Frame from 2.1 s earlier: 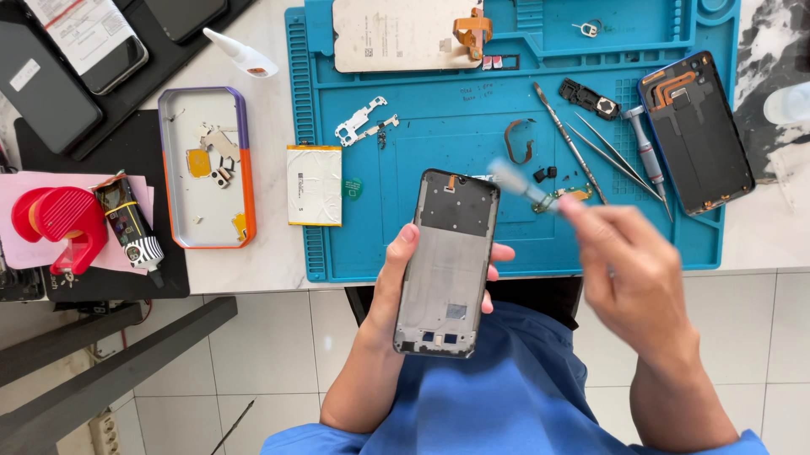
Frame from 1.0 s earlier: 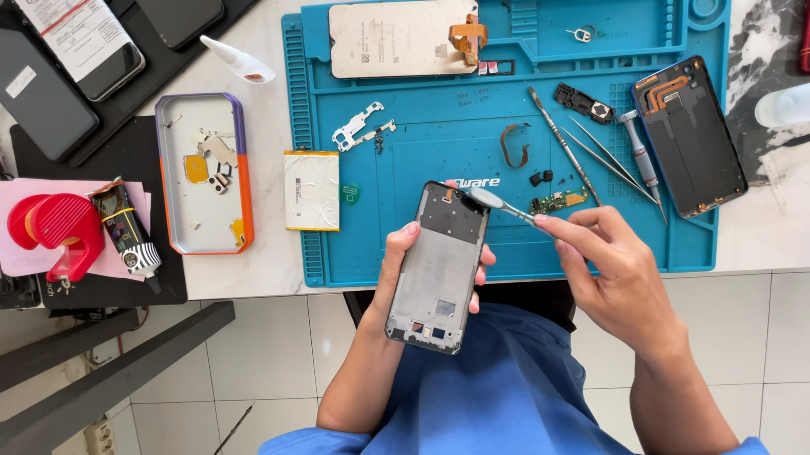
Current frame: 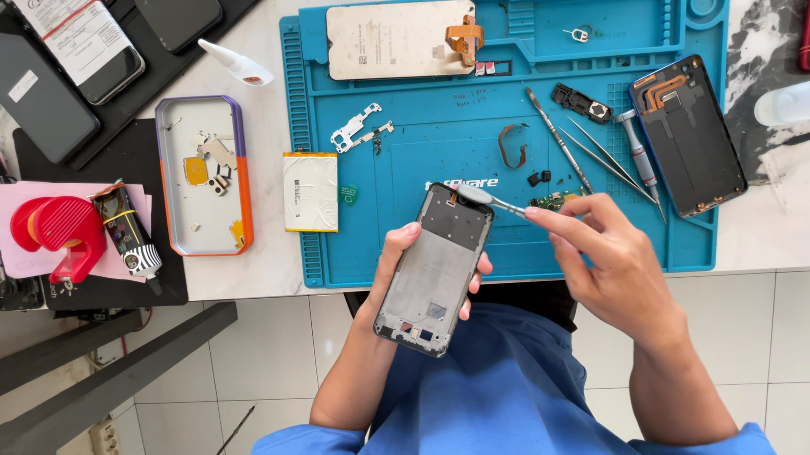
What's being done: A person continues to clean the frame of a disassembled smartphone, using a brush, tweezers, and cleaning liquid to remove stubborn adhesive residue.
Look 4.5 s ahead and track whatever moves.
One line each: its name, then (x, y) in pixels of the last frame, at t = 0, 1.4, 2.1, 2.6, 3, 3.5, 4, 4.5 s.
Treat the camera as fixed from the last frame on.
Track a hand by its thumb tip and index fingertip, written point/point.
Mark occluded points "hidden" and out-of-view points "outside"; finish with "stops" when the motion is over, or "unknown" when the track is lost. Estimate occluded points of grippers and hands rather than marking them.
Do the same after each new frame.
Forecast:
black and silver phone frame: (434, 269) (417, 272) (423, 268) (425, 267) (435, 271) (458, 304) (465, 318) (473, 323)
blue-grey toothbrush: (520, 211) (555, 224) (558, 232) (552, 211) (528, 220) stops
metal tweezers: (611, 163) (611, 163) (611, 163) (611, 163) (611, 163) (608, 240) (498, 237) (499, 238)
left hand: (419, 223)/(484, 232) (403, 232)/(464, 199) (404, 229)/(455, 196) (405, 228)/(469, 219) (412, 240)/(436, 186) (448, 272)/(450, 213) (465, 306)/(447, 236) (469, 316)/(446, 244)
right hand: (559, 232)/(532, 213) (592, 248)/(572, 223) (602, 256)/(574, 235) (579, 235)/(565, 213) (570, 202)/(572, 193) (585, 210)/(566, 180) (523, 265)/(495, 236) (512, 262)/(496, 235)

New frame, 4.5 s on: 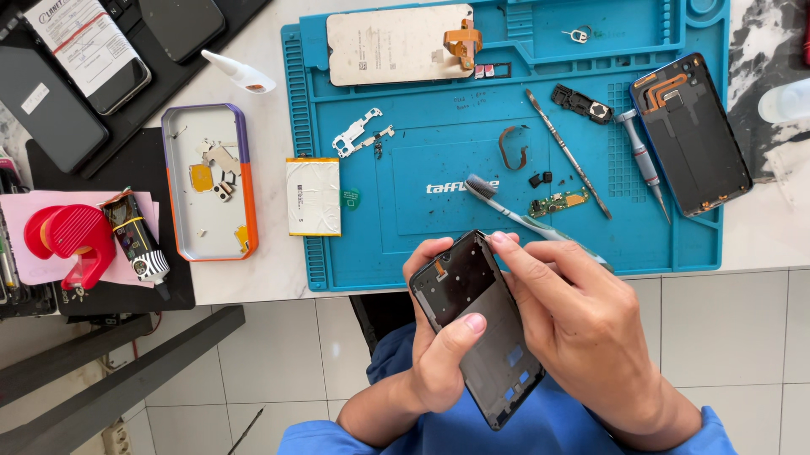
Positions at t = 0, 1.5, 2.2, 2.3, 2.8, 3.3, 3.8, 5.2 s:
black and silver phone frame: (477, 327) (465, 354) (462, 355) (460, 354) (458, 352) (470, 330) (463, 321) (470, 316)
metal tweezers: (501, 243) hidden (510, 260) (510, 264) (538, 262) (546, 284) (533, 296) (517, 284)
left hand: (473, 320)/(450, 248) (461, 337)/(474, 259) (460, 333)/(474, 258) (457, 331)/(473, 256) (456, 338)/(464, 253) (481, 337)/(450, 260) (475, 330)/(434, 258) (476, 323)/(436, 265)
right hand: (516, 266)/(499, 240) (576, 267)/(519, 257) (577, 259)/(523, 267) (573, 264)/(521, 266) (558, 278)/(543, 253) (519, 281)/(519, 266) (520, 301)/(504, 271) (500, 284)/(489, 259)

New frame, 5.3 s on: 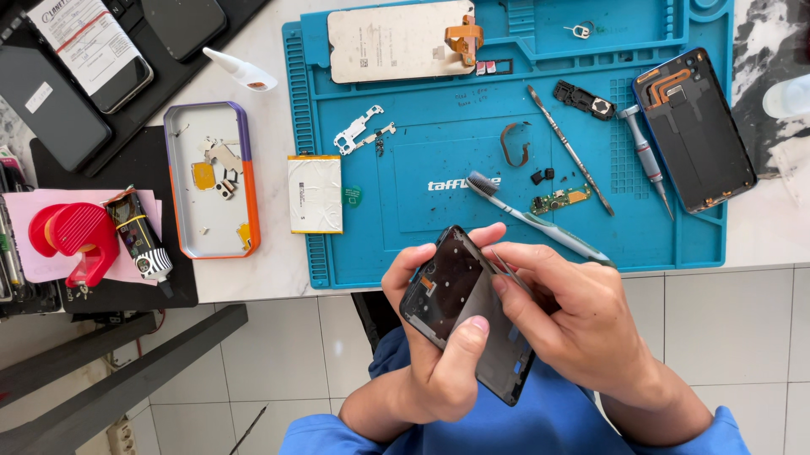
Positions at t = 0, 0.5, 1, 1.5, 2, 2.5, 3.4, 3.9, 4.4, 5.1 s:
black and silver phone frame: (470, 311) (447, 259) (465, 264) (468, 265) (469, 267) (469, 266) (471, 265) (471, 266) (486, 298) (488, 312)
metal tweezers: (519, 281) (511, 237) (508, 235) (501, 241) (494, 229) (487, 216) (487, 212) (498, 216) (541, 247) (523, 237)
left hand: (475, 318)/(437, 257) (437, 234)/(422, 187) (443, 228)/(425, 196) (444, 228)/(424, 196) (446, 229)/(427, 198) (450, 231)/(428, 198) (453, 230)/(426, 201) (458, 231)/(430, 201) (488, 265)/(492, 228) (483, 286)/(511, 236)
right hand: (501, 280)/(490, 255) (506, 242)/(490, 223) (502, 241)/(498, 215) (494, 236)/(480, 222) (492, 242)/(476, 223) (491, 240)/(471, 216) (487, 240)/(468, 212) (491, 215)/(475, 189) (513, 241)/(501, 215) (520, 265)/(505, 236)

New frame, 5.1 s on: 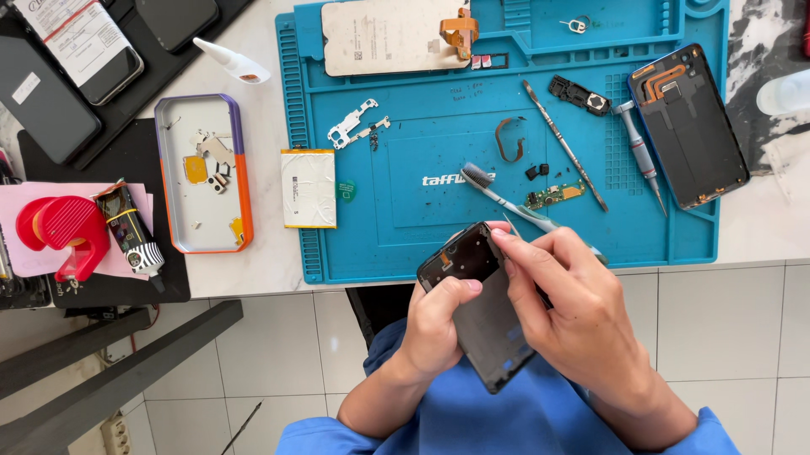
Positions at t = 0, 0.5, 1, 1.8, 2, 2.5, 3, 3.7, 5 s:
black and silver phone frame: (481, 307) (464, 326) (469, 334) (476, 330) (472, 332) (475, 324) (479, 330) (484, 324) (485, 315)
metal tweezers: (516, 233) (518, 238) (527, 243) (529, 253) (525, 252) (528, 247) (524, 256) (522, 254) (516, 238)
left hand: (476, 282)/(505, 231) (464, 279)/(504, 276) (473, 288)/(515, 281) (477, 294)/(514, 283) (474, 298)/(512, 294) (479, 287)/(515, 289) (483, 291)/(516, 304) (481, 286)/(510, 252) (480, 279)/(499, 241)
right hand: (513, 260)/(499, 232) (534, 261)/(498, 239) (544, 265)/(510, 248) (532, 275)/(510, 249) (533, 276)/(505, 253) (534, 270)/(509, 247) (537, 276)/(504, 256) (525, 269)/(503, 249) (515, 259)/(502, 240)

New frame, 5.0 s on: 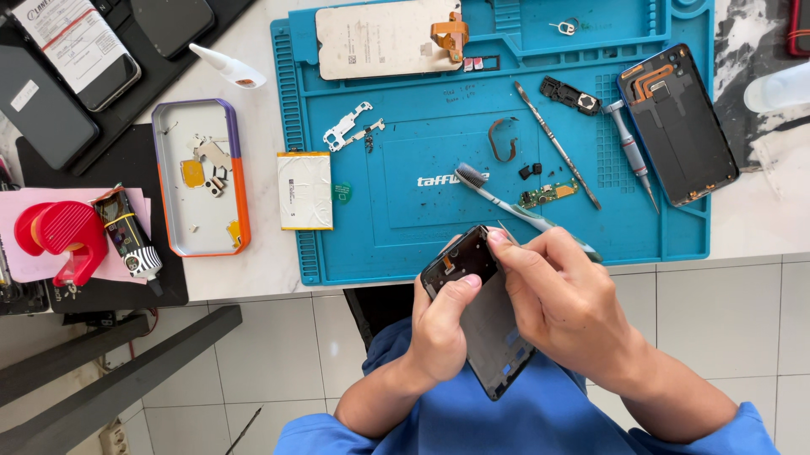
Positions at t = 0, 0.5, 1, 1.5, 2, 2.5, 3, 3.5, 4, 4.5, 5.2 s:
black and silver phone frame: (481, 312) (478, 315) (469, 329) (468, 324) (470, 326) (471, 332) (469, 330) (474, 328) (468, 337) stops
metal tweezers: (510, 235) (518, 241) (545, 258) (518, 234) (544, 252) (538, 250) (534, 244) (548, 257) (542, 252) (520, 233) (499, 239)
left hand: (475, 277)/(493, 239) (475, 277)/(497, 260) (469, 283)/(509, 278) (465, 279)/(505, 267) (467, 281)/(507, 273) (470, 281)/(506, 279) (467, 280)/(508, 274) (474, 286)/(510, 270) (468, 282)/(510, 283) (464, 279)/(513, 280) (457, 279)/(504, 257)
right hand: (509, 256)/(496, 237) (518, 261)/(500, 242) (546, 259)/(502, 245) (533, 258)/(506, 240) (543, 252)/(498, 241) (532, 251)/(494, 239) (536, 258)/(505, 241) (550, 256)/(502, 245) (541, 253)/(500, 246) (533, 258)/(505, 243) (557, 247)/(510, 238)

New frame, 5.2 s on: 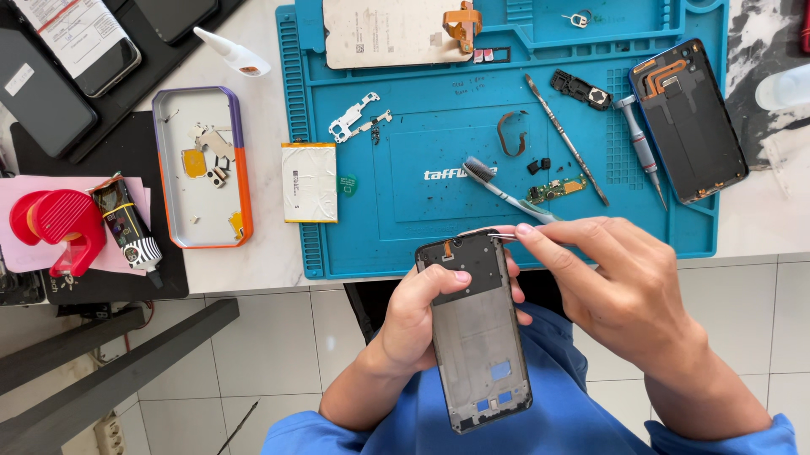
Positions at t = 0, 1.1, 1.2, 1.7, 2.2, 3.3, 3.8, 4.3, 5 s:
black and silver phone frame: (475, 331) (472, 327) (472, 327) (466, 328) (460, 328) (470, 315) (486, 307) (482, 304) (487, 309)
metal tweezers: (509, 234) (509, 234) (510, 235) (537, 231) (565, 245) (546, 232) (531, 256) (522, 259) (513, 251)
left hand: (465, 275)/(512, 252) (464, 271)/(510, 258) (464, 271)/(512, 261) (459, 274)/(509, 239) (451, 274)/(504, 239) (460, 278)/(494, 221) (485, 300)/(487, 226) (481, 297)/(484, 223) (486, 292)/(489, 228)
right hand: (568, 242)/(520, 233) (552, 245)/(520, 235) (570, 232)/(521, 230) (541, 258)/(526, 213) (537, 230)/(528, 233) (542, 246)/(522, 210) (526, 262)/(515, 242) (512, 264)/(504, 245) (503, 254)/(501, 236)

